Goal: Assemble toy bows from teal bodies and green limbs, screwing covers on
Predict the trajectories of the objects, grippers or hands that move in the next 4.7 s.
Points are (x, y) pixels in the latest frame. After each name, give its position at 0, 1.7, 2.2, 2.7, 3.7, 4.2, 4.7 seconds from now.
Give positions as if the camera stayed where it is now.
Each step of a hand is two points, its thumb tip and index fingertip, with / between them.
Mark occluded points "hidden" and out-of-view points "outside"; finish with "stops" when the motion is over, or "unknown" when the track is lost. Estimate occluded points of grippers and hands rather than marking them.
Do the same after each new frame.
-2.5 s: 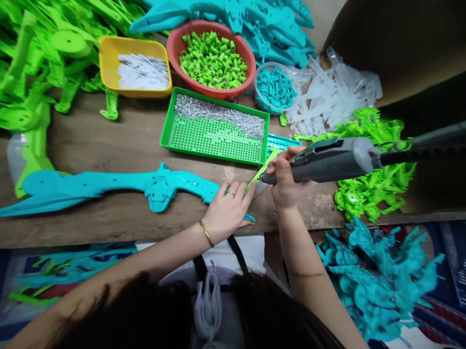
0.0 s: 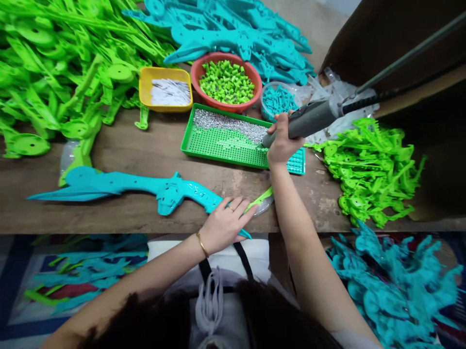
teal toy bow with green limbs: (170, 193) (170, 193) (153, 241) (243, 179) (275, 227) (286, 228) (264, 261)
grey electric screwdriver: (307, 120) (370, 145) outside stops
left hand: (247, 237)/(256, 207) (232, 231)/(242, 206) (260, 267)/(285, 253) unknown
right hand: (283, 116)/(279, 109) (348, 152)/(352, 144) (300, 302)/(294, 259) (395, 218)/(375, 202) (157, 244)/(149, 204) (163, 222)/(178, 191) (154, 227)/(201, 225)

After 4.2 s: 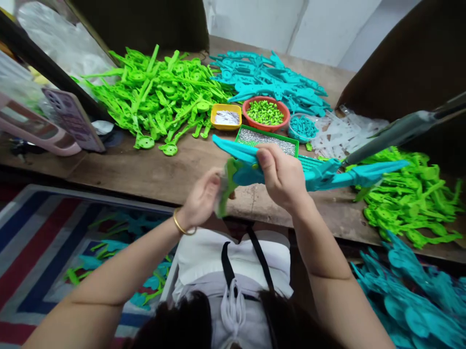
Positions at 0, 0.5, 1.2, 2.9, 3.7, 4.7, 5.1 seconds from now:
teal toy bow with green limbs: (317, 173) (307, 173) (301, 177) (233, 169) (196, 171) (224, 184) (252, 184)
left hand: (220, 179)/(232, 185) (247, 177)/(240, 165) (243, 188)/(221, 184) unknown
right hand: (256, 155)/(249, 157) (256, 153)/(263, 173) (246, 166)/(257, 184) (307, 180)/(315, 172) (294, 194)/(277, 192) (335, 200)/(339, 197) (351, 195)/(362, 187)

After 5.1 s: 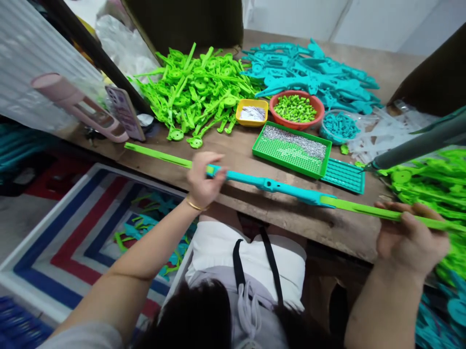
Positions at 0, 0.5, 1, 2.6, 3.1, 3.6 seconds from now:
teal toy bow with green limbs: (270, 185) (285, 188) (314, 192) (159, 176) (161, 175) (177, 180)
left hand: (225, 171)/(221, 162) (169, 150)/(168, 150) (198, 180)/(194, 173) (155, 172)/(155, 160) (159, 175)/(152, 168) (180, 178)/(175, 168)

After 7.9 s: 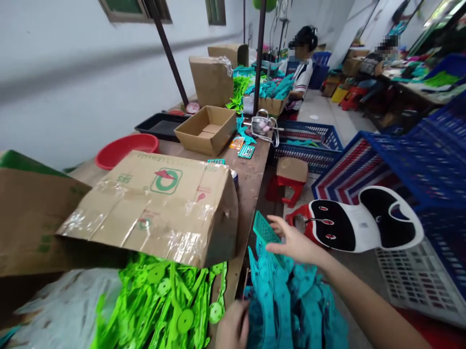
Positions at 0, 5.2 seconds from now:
empty teal battery tray: (266, 233) (247, 177)
right hand: (265, 245)/(267, 216) (220, 169)/(211, 171)

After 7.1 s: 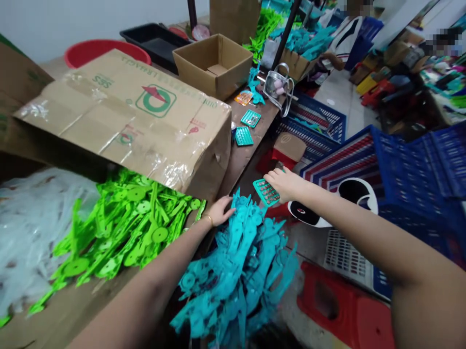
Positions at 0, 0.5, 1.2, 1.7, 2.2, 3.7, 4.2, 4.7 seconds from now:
teal tray of button batteries: (268, 190) (238, 259) outside (35, 340) (16, 339) outside stops
teal bow body half: hidden hidden hidden hidden hidden (214, 294) (225, 288) (212, 305)
left hand: (234, 208)/(234, 200) (220, 306)/(225, 296) outside outside outside unknown
right hand: (281, 199)/(265, 180) (256, 273)/(235, 241) outside (71, 335)/(37, 315) (55, 336)/(15, 315) (213, 300)/(205, 274) (236, 300)/(226, 277) (222, 318)/(214, 296)

